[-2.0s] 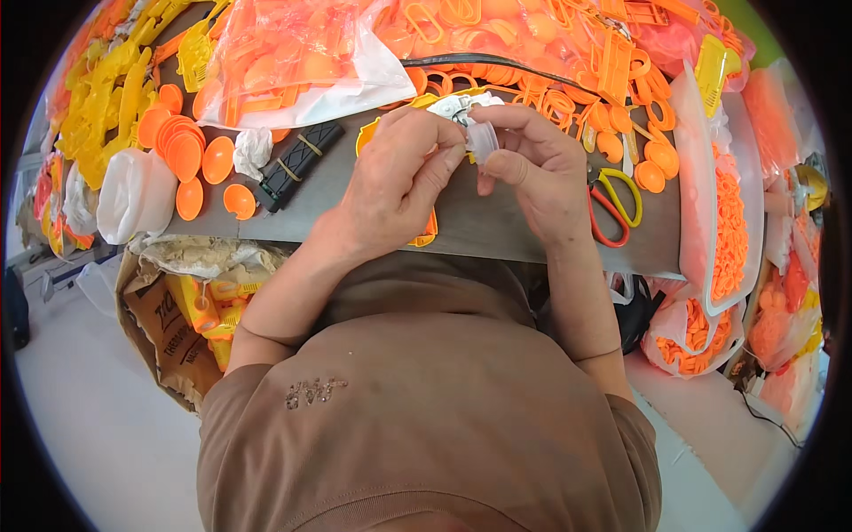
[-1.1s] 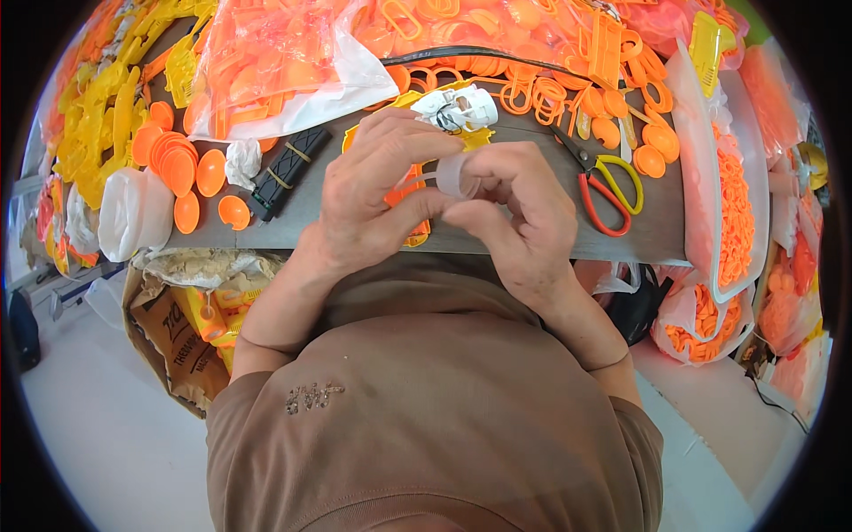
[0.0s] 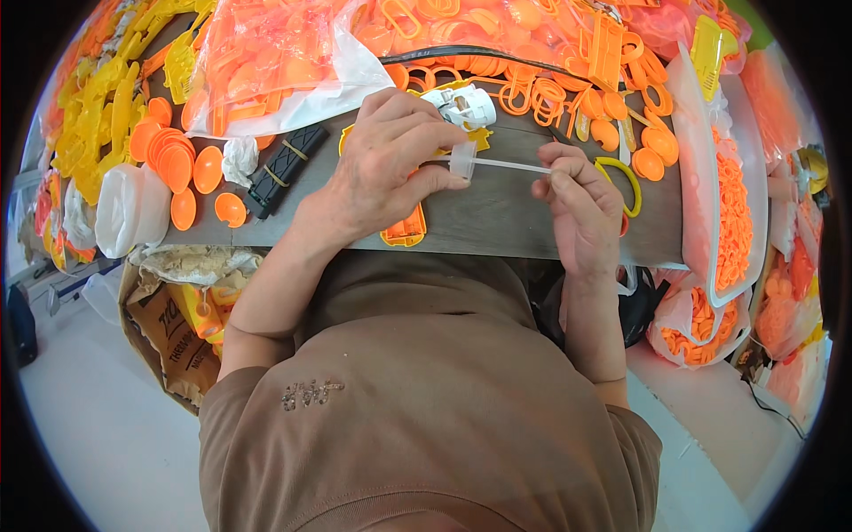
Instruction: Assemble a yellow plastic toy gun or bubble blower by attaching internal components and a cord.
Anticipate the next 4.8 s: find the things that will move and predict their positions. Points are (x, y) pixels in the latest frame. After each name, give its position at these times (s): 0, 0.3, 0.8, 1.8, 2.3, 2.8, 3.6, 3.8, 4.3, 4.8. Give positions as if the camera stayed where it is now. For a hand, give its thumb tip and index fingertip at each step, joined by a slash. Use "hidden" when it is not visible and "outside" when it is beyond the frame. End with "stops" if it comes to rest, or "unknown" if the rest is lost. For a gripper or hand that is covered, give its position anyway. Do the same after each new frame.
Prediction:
thin translucent tube: (511, 165) (508, 167) (516, 178) (480, 175) (478, 187) (485, 180) stops
left hand: (453, 182)/(456, 142) (452, 171)/(455, 130) (459, 180)/(468, 126) (459, 145)/(476, 126) (451, 152)/(476, 133) (396, 152)/(410, 112) (396, 178)/(383, 110) (406, 205)/(390, 129) (420, 189)/(397, 119) (423, 186)/(400, 117)
right hand: (560, 177)/(548, 176) (589, 147)/(563, 143) (487, 148)/(477, 156) (489, 166)/(471, 142) (488, 173)/(469, 144) (481, 163)/(471, 145) (520, 174)/(531, 142) (689, 167)/(692, 151) (446, 106)/(457, 100) (441, 110)/(447, 100)

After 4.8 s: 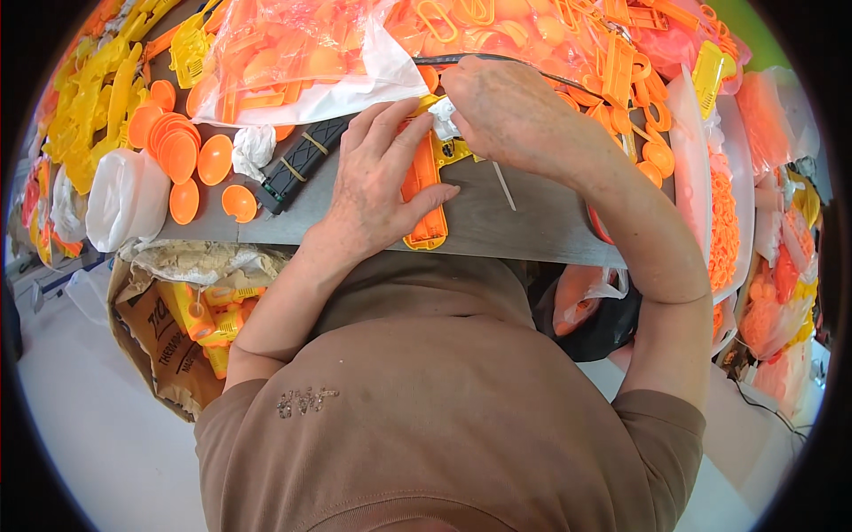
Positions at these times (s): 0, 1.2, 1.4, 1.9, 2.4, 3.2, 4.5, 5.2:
orange ring trigger: hidden hidden hidden hidden hidden (486, 193) (450, 178) (464, 175)
left hand: (445, 189)/(430, 118) (426, 186)/(427, 118) (426, 184)/(429, 116) (411, 187)/(396, 113) (388, 188)/(389, 130) (469, 223)/(467, 187) (432, 205)/(442, 152) (367, 177)/(343, 135)
right hand: (469, 115)/(474, 106) (455, 140)/(467, 128) (453, 137)/(464, 123) (724, 136)/(724, 132) (695, 158)/(692, 148) (502, 183)/(483, 173) (457, 192)/(465, 182) (474, 202)/(473, 182)

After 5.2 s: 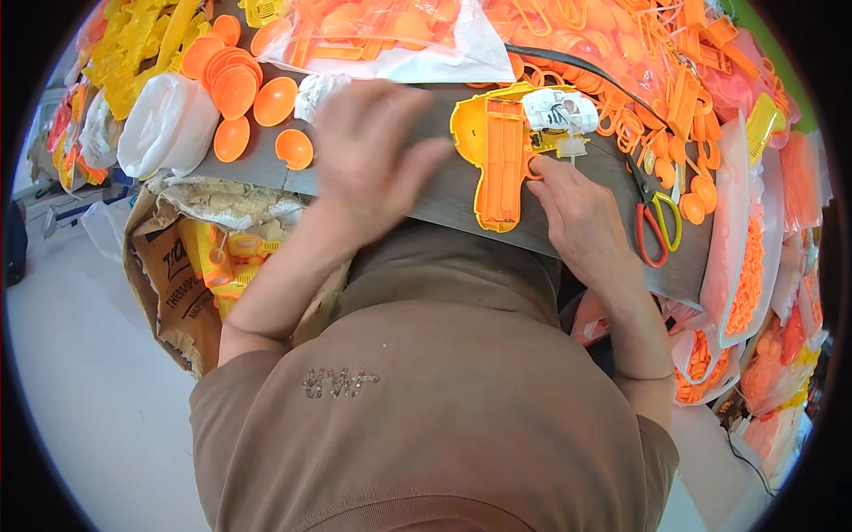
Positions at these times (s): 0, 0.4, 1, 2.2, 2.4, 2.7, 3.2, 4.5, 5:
orange ring trigger: (532, 166) (533, 168) (533, 168) (541, 160) (546, 158) (550, 159) (556, 170) stops
black battery pack with rubber bands: (380, 123) (378, 121) (486, 34) (460, 82) (456, 81) (452, 78) (412, 102) (407, 120) (407, 120)
yellow vented shell half: hidden hidden hidden hidden hidden hidden hidden outside (440, 200)
left hand: (437, 148)/(423, 100) (360, 155)/(350, 104) (490, 55)/(490, 41) (476, 113)/(453, 74) (476, 113)/(443, 72) (476, 111)/(433, 66) (407, 137)/(403, 95) outside (423, 255)/(380, 98)
right hand: (534, 196)/(537, 176) (487, 246)/(502, 184) (475, 238)/(485, 186) (478, 242)/(473, 191) (482, 237)/(475, 191) (481, 238)/(474, 191) (474, 237)/(498, 179) (479, 152)/(505, 73) (469, 276)/(469, 213)

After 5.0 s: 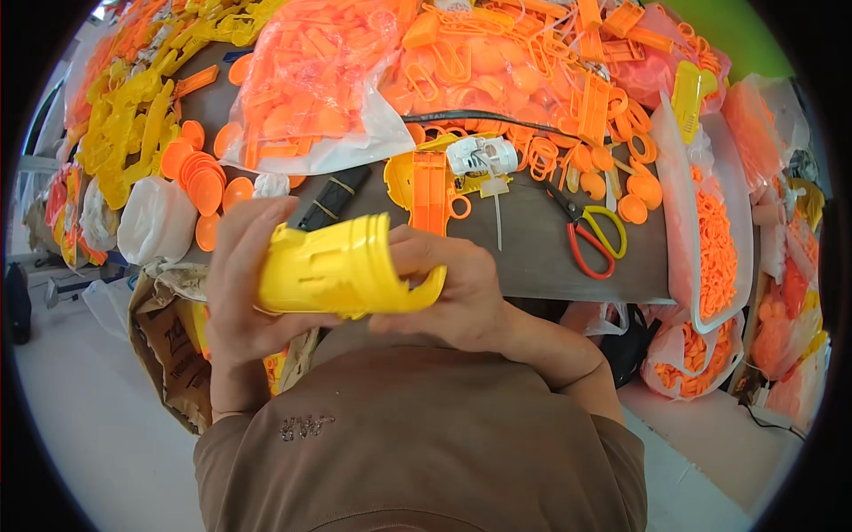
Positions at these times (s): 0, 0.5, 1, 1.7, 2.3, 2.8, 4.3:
thin translucent tube: (498, 222) (498, 222) (498, 222) (498, 222) (498, 222) (484, 254) hidden
yellow toy gun body with orange grip and white motor: (434, 177) (434, 177) (434, 177) (434, 177) (434, 177) (434, 219) (449, 246)
orange ring trigger: (458, 207) (458, 207) (458, 207) (458, 207) (458, 207) (459, 235) hidden
yellow vented shell half: (339, 270) (440, 205) (436, 236) (456, 193) (454, 194) (456, 193) (474, 257)
left hand: (341, 312)/(284, 207) (422, 243)/(410, 176) (417, 274)/(403, 201) (440, 229)/(425, 166) (434, 228)/(425, 166) (438, 229)/(426, 167) (442, 324)/(441, 186)
right hand: (374, 323)/(358, 276) (539, 193)/(539, 169) (521, 225)/(525, 192) (536, 218)/(525, 198) (529, 214)/(521, 194) (486, 213)/(504, 179) (479, 320)/(551, 215)

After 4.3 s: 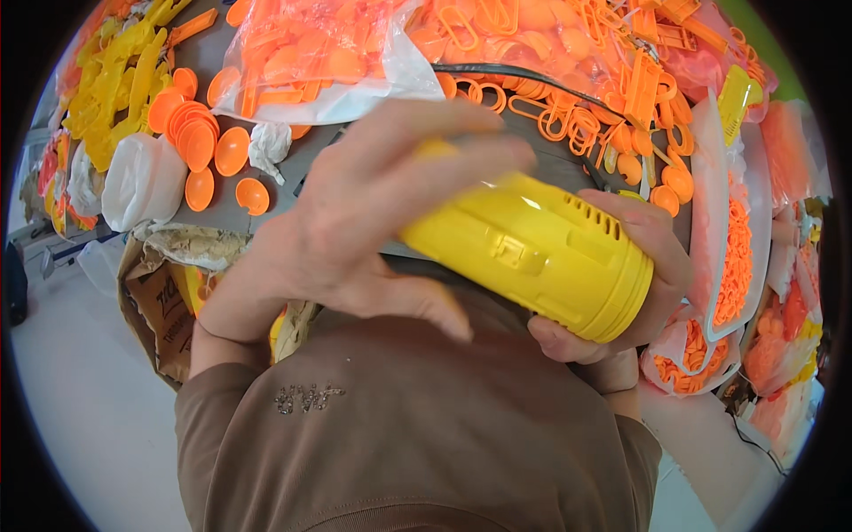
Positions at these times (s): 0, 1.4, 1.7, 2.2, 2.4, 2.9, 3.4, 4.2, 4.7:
thin translucent tube: hidden hidden (371, 90) (413, 86) (410, 97) (401, 102) (391, 96) (383, 128) (423, 136)
yellow toy gun body with orange grip and white motor: (513, 239) (407, 185) (312, 182) (338, 180) (321, 208) (321, 212) (323, 201) (363, 234) (381, 203)
orange ring trigger: hidden hidden (356, 163) (384, 154) (377, 177) (359, 200) (365, 181) (390, 209) (413, 175)
yellow vented shell half: (526, 246) (390, 207) (264, 146) (295, 139) (272, 161) (269, 170) (279, 158) (320, 209) (345, 187)
left hand: (477, 321)/(498, 152) (397, 262)/(405, 143) (298, 229)/(314, 98) (317, 220)/(328, 107) (312, 233)/(339, 124) (285, 277)/(347, 132) (281, 254)/(359, 127) (277, 215)/(342, 129) (320, 181)/(361, 112)
right hand: (516, 314)/(624, 211) (466, 281)/(498, 113) (462, 251)/(481, 113) (468, 216)/(440, 169) (469, 255)/(449, 178) (413, 340)/(433, 223) (408, 309)/(443, 195) (471, 280)/(459, 211) (642, 176)/(650, 165)

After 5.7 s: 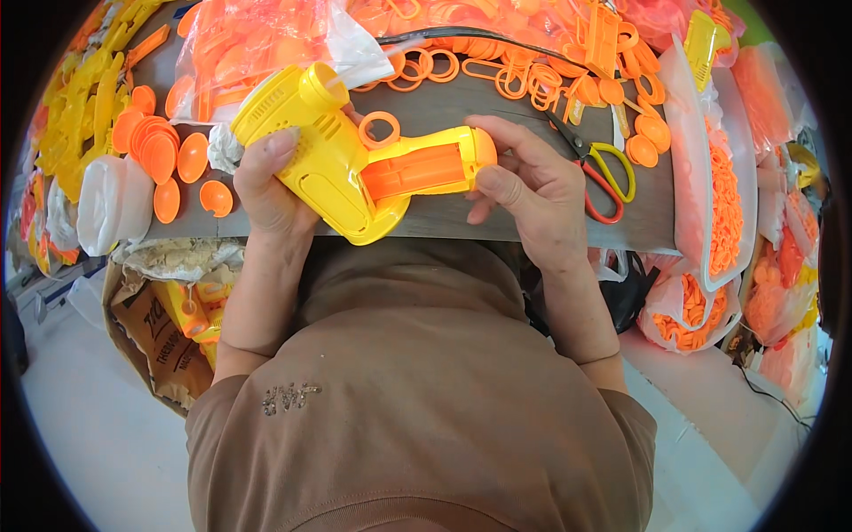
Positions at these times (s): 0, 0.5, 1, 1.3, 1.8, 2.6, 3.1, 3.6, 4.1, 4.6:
thin translucent tube: (367, 99) (365, 93) (379, 106) (387, 114) (401, 128) (443, 175) (466, 202) (483, 211) (501, 219) (507, 244)
yellow toy gun body with orange grip and white motor: (349, 173) (335, 211) (304, 199) (310, 195) (340, 211) (386, 218) (385, 222) (383, 315) (419, 230) (417, 240)
orange ring trigger: (379, 130) (368, 175) (326, 158) (332, 157) (381, 189) (433, 204) (443, 214) (452, 223) (461, 232) (463, 250)
yellow vented shell half: (317, 157) (304, 192) (272, 187) (280, 185) (313, 202) (373, 213) (369, 248) (368, 356) (402, 226) (406, 242)
orange dome cap: (485, 156) (472, 208) (430, 171) (427, 168) (463, 225) hidden hidden hidden (512, 272) (507, 281)
thin orange ring: hidden hidden (440, 65) (442, 71) (495, 111) (417, 150) (443, 199) (467, 316) (464, 188) (476, 208)
wide orange nozzle ring: hidden hidden hidden hidden hidden hidden (659, 88) (659, 88) (640, 58) (521, 139)
left hand: (275, 141)/(319, 80) (261, 183)/(315, 112) (227, 192)/(266, 119) (247, 181)/(275, 117) (300, 190)/(336, 121) (383, 201)/(396, 135) (410, 271)/(383, 170) (408, 363)/(433, 256) (416, 241)/(415, 146) (430, 269)/(432, 168)
right hand: (476, 176)/(470, 120) (473, 225)/(455, 175) (451, 151)/(443, 118) (446, 94)/(446, 78) (512, 118)/(501, 107) (433, 181)/(425, 127) (446, 223)/(451, 181) (458, 339)/(485, 314) (626, 70)/(638, 62) (544, 108)/(530, 91)

